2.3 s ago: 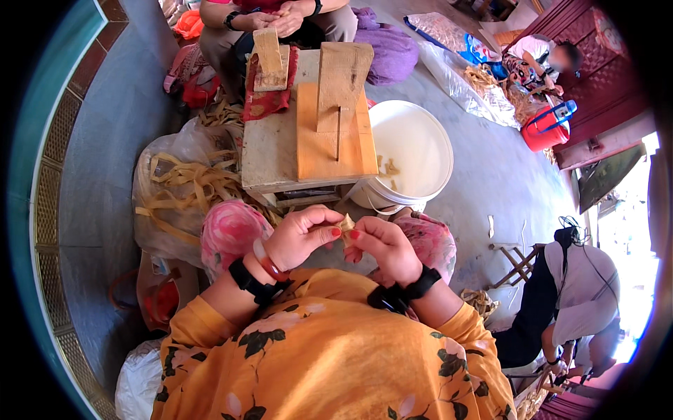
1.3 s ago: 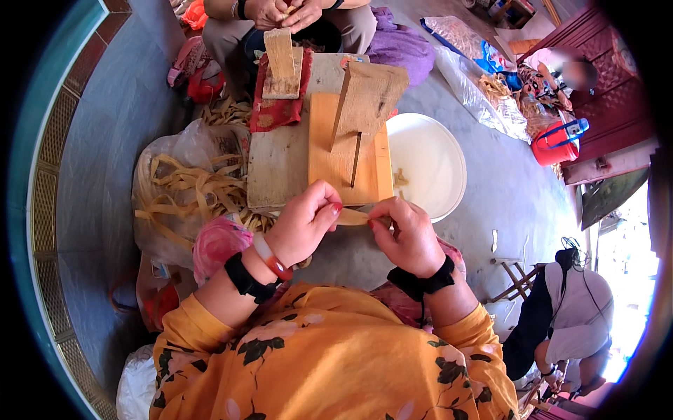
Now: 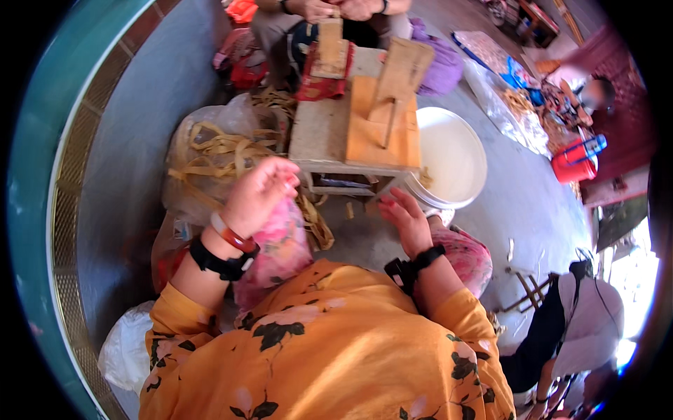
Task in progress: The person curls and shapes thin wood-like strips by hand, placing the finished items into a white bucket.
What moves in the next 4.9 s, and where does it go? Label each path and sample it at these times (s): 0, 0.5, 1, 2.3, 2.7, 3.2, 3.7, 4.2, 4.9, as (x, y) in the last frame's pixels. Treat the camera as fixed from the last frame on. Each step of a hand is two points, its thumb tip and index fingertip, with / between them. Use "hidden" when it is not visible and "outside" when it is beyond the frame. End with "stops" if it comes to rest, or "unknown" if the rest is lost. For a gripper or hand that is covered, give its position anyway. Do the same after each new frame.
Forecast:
long tan strip: hidden (255, 198) (222, 114) hidden hidden (373, 216) (380, 242) (389, 229) (385, 213)
left hand: (287, 181)/(292, 172) (258, 200)/(251, 204) (198, 109)/(206, 108) (366, 248)/(367, 250) (358, 251)/(355, 253) (370, 223)/(383, 210) (376, 253)/(383, 240) (384, 232)/(386, 225) (379, 202)/(380, 205)
right hand: (389, 211)/(387, 198) (399, 234)/(393, 232) (381, 225)/(378, 217) (384, 260)/(382, 248) (388, 263)/(389, 253) (376, 264)/(372, 253) (392, 232)/(391, 232) (402, 232)/(401, 219) (388, 227)/(395, 234)

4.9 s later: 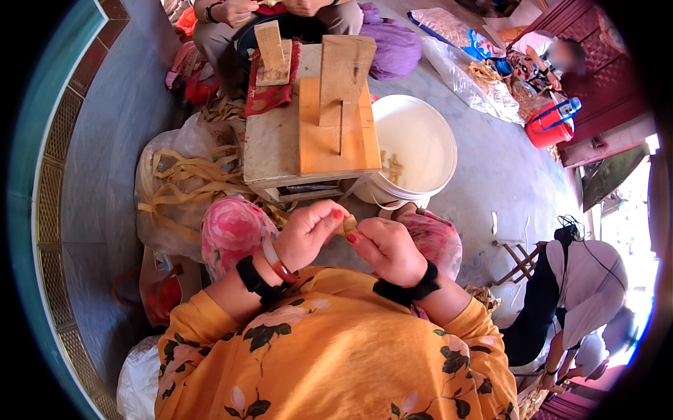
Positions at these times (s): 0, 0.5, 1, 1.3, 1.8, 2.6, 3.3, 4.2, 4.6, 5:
long tan strip: (348, 224) (338, 212) (337, 148) (336, 158) (312, 146) (349, 218) hidden (348, 221) (347, 212) (338, 205)
left hand: (340, 213)/(343, 214) (340, 189)/(340, 187) (319, 144)/(316, 149) (319, 157)/(315, 158) (305, 144)/(301, 146) (339, 230)/(360, 227) (338, 248)/(348, 235) (344, 223)/(349, 219) (339, 209)/(343, 210) (330, 180)/(331, 180)
right hand: (353, 238)/(362, 243) (350, 225)/(355, 214) (362, 154)/(364, 147) (384, 155)/(386, 145) (380, 149)/(380, 141) (387, 237)/(385, 217) (347, 257)/(345, 248) (363, 227)/(363, 221) (352, 224)/(359, 225) (353, 210)/(357, 199)

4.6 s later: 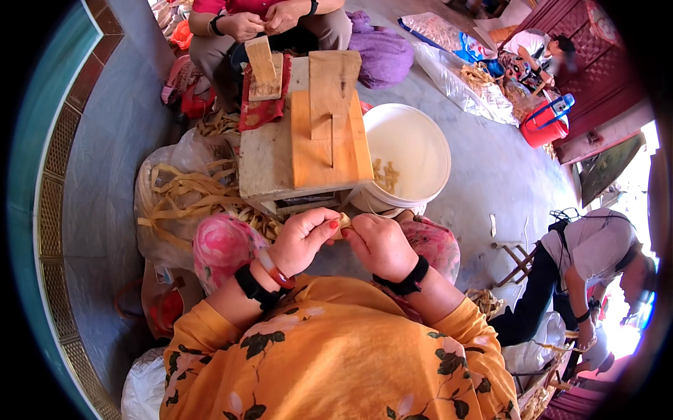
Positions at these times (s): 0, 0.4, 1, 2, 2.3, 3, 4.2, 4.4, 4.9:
long tan strip: (342, 223) (333, 216) (332, 163) (337, 248) (357, 257) (414, 279) (336, 272) (345, 268) (452, 282)
left hand: (334, 220)/(338, 220) (324, 192)/(325, 192) (318, 154)/(314, 161) (333, 251)/(336, 245) (329, 266)/(334, 274) (366, 317)/(387, 309) (338, 273)/(341, 277) (339, 269)/(338, 274) (402, 308)/(428, 290)
right hand: (347, 234)/(355, 235) (347, 220)/(350, 210) (359, 165)/(359, 160) (352, 258)/(348, 247) (350, 278)/(336, 259) (427, 238)/(421, 228) (357, 281)/(344, 266) (368, 268)/(360, 260) (463, 230)/(466, 215)

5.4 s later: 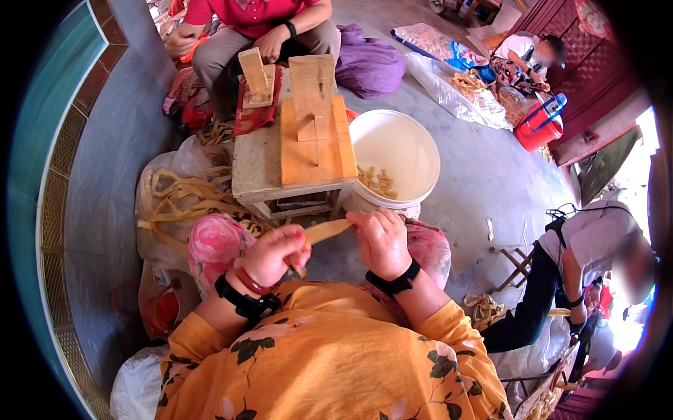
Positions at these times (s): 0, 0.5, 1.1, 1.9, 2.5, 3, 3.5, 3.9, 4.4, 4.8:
long tan strip: (324, 231) (331, 218) (334, 240) (319, 223) (307, 221) (315, 201) (295, 174) (291, 212) (318, 251) (318, 252)
left hand: (298, 235)/(304, 246) (320, 231)/(331, 220) (326, 242)/(332, 223) (316, 228)/(319, 220) (296, 190)/(298, 193) (301, 193)/(300, 206) (284, 179)/(282, 182) (281, 219)/(283, 222) (308, 257)/(308, 260) (308, 254)/(308, 258)
right hand: (354, 234)/(346, 220) (333, 249)/(329, 243) (336, 224)/(331, 221) (334, 231)/(330, 224) (327, 222)/(334, 230) (343, 202)/(342, 194) (387, 156)/(388, 144) (442, 241)/(437, 238) (388, 327)/(390, 326) (384, 322)/(385, 324)

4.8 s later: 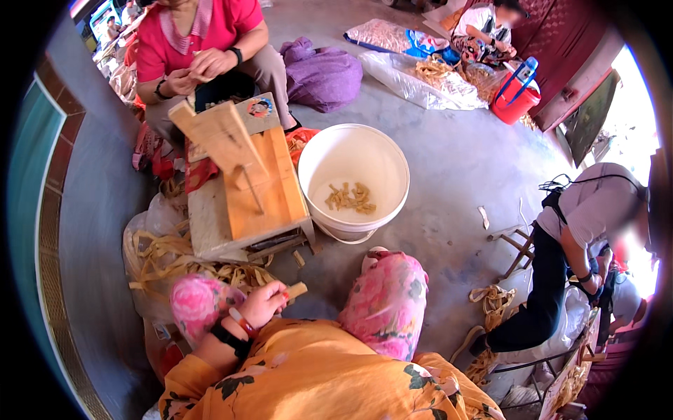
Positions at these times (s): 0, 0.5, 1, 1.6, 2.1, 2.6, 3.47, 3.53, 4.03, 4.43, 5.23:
long tan strip: (296, 291) (292, 279) (310, 276) hidden (249, 343) (296, 314) (278, 276) (287, 276) hidden hidden (288, 278)
left hand: (285, 296)/(287, 298) (285, 282)/(286, 286) (299, 281)/(302, 282) unknown
right hand: (388, 338)/(391, 338) (394, 327)/(397, 329) (423, 292)/(424, 294) (275, 354)/(265, 348) (314, 337)/(289, 303) (365, 288)/(352, 274) (286, 312)/(275, 306) (290, 308)/(282, 303) (290, 294)/(296, 287) (296, 281)/(294, 272) (297, 275)/(295, 282)

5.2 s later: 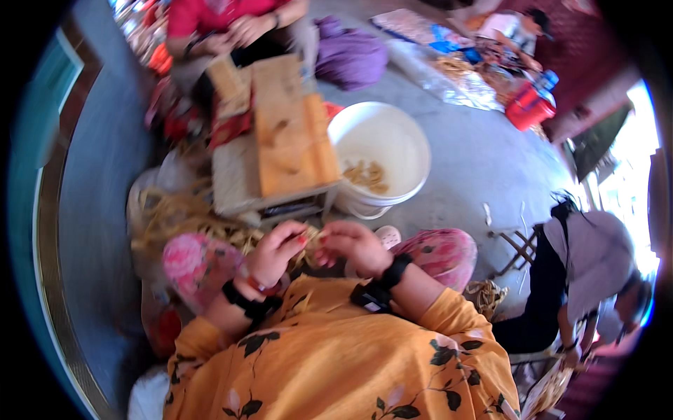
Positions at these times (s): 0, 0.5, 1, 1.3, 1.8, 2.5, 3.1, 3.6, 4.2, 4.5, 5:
long tan strip: (311, 241) (296, 249) (291, 211) (290, 165) (289, 171) (295, 250) (302, 249) (307, 249) (303, 240) (303, 237) (297, 242)
left hand: (301, 238)/(308, 228) (287, 226)/(289, 223) (275, 210)/(278, 217) (276, 164)/(274, 167) (277, 173)/(276, 176) (291, 239)/(292, 246) (304, 261)/(314, 264) (308, 258)/(310, 241) (301, 248)/(305, 241) (299, 244)/(304, 235) (278, 223)/(282, 223)
right hand: (322, 239)/(319, 245) (313, 252)/(314, 247) (322, 209)/(318, 200) (322, 160)/(321, 156) (319, 171)/(316, 162) (321, 238)/(307, 224) (317, 257)/(305, 251) (312, 231)/(310, 232) (317, 237)/(313, 231) (313, 248)/(310, 239) (318, 246)/(325, 258)

